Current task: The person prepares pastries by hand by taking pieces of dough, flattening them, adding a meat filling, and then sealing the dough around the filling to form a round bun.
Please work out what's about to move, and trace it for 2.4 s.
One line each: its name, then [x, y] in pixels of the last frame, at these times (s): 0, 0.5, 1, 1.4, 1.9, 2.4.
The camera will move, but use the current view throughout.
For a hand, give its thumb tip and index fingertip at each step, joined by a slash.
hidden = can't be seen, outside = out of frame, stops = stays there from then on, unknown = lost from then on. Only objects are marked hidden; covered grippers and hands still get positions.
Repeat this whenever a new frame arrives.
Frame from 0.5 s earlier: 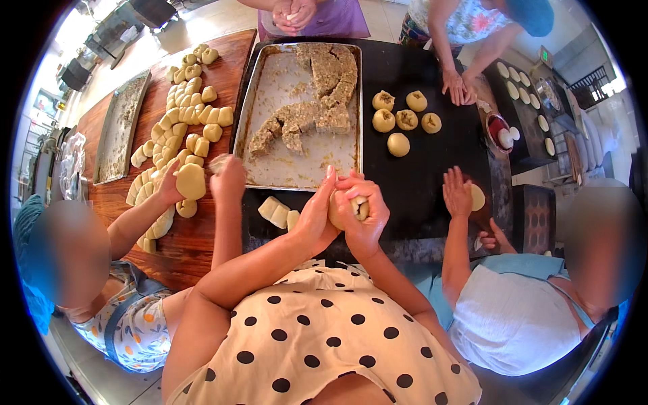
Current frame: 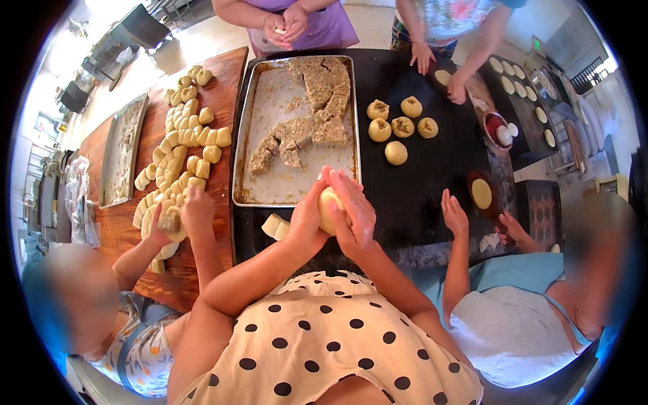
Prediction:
filled round dough bun: [332, 210] [349, 204] [344, 207] [341, 208] [335, 211] [362, 198]
left hand: [319, 174]/[349, 181] [336, 166]/[365, 171] [344, 170]/[363, 182] [335, 174]/[355, 182] [328, 189]/[340, 187] [335, 182]/[353, 187]
right hand: [329, 206]/[340, 178] [349, 194]/[349, 192] [333, 203]/[347, 172] [349, 195]/[343, 177] [336, 199]/[333, 189] [386, 174]/[369, 179]

